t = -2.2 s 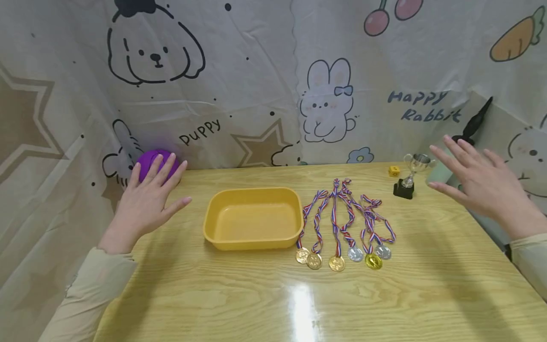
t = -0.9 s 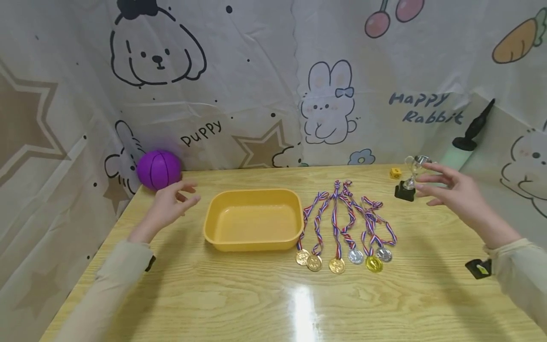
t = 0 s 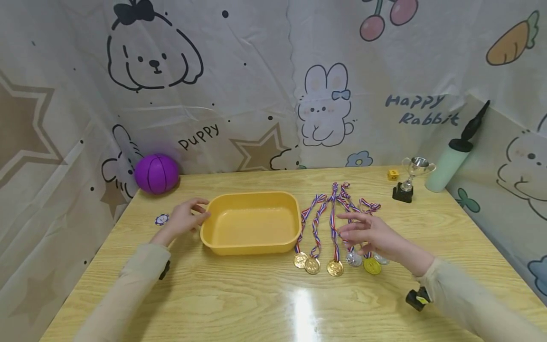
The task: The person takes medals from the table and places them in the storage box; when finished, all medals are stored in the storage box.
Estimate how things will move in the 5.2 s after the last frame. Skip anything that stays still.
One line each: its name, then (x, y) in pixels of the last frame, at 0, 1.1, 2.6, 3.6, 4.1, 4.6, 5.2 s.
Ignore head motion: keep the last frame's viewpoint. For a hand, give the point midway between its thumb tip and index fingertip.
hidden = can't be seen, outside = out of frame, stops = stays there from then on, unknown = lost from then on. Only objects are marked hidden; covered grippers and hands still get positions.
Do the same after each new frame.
gold medal with striped ribbon: (301, 260) (301, 260) (299, 262) (302, 253) (308, 239) (303, 214) (273, 197)
right hand: (339, 223) (300, 235) (294, 242) (301, 232) (306, 217) (302, 193) (274, 176)

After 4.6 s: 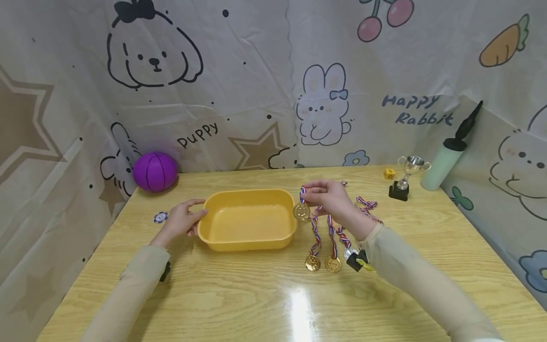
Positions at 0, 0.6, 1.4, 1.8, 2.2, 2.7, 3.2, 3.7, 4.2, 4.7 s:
gold medal with striped ribbon: (302, 211) (272, 194) (239, 222) (240, 231) (244, 235) (247, 236) stops
right hand: (301, 190) (273, 174) (239, 203) (240, 213) (243, 220) (246, 221) (250, 213) (294, 203) (315, 231) (318, 239)

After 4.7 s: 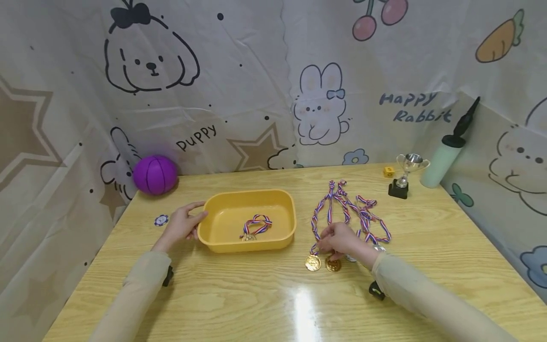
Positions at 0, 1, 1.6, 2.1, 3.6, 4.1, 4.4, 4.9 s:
gold medal with striped ribbon: (313, 263) (311, 262) (312, 261) (311, 244) (296, 208) (294, 197) (291, 195) (279, 187)
right hand: (317, 239) (314, 241) (313, 237) (308, 228) (295, 183) (294, 169) (288, 168) (278, 158)

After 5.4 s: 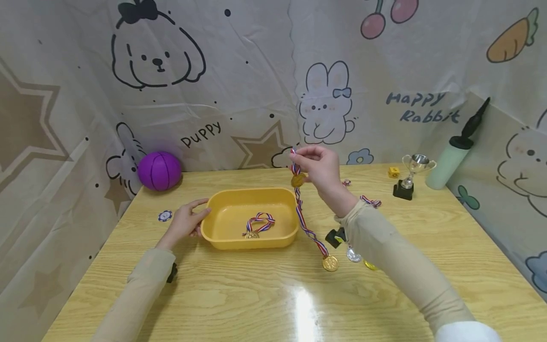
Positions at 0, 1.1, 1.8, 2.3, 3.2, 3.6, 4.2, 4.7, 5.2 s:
gold medal with striped ribbon: (298, 180) (277, 201) (260, 185) (261, 210) (263, 231) (263, 234) stops
right hand: (291, 155) (276, 173) (263, 158) (261, 183) (261, 210) (262, 214) (264, 206) (302, 205) (321, 229)

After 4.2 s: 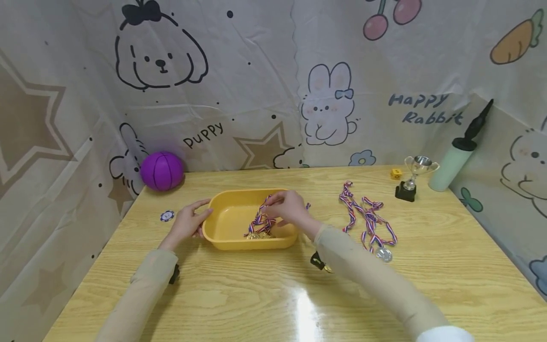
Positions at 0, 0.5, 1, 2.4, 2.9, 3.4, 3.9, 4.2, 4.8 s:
gold medal with striped ribbon: (329, 268) (329, 268) (329, 268) (329, 268) (335, 267) (334, 268) (330, 253) (326, 240) (316, 229)
left hand: (214, 204) (214, 204) (213, 207) (208, 224) (208, 226) (208, 223) stops
right hand: (265, 207) (304, 206) (323, 230) (317, 246) (319, 249) (318, 244) (322, 227) (321, 220) (309, 204)

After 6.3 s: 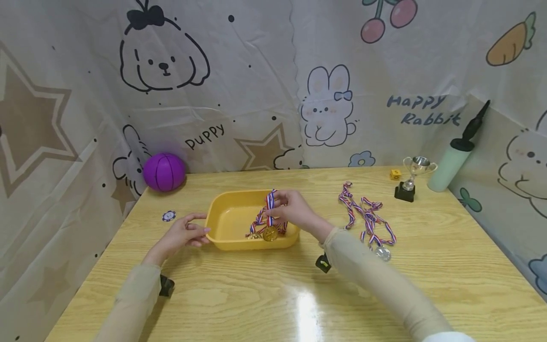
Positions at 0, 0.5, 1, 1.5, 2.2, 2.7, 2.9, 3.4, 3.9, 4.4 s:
right hand: (266, 207) (267, 210) (268, 217) (267, 220) (281, 207) (321, 208) (333, 215) (344, 229) (341, 237) (339, 237)

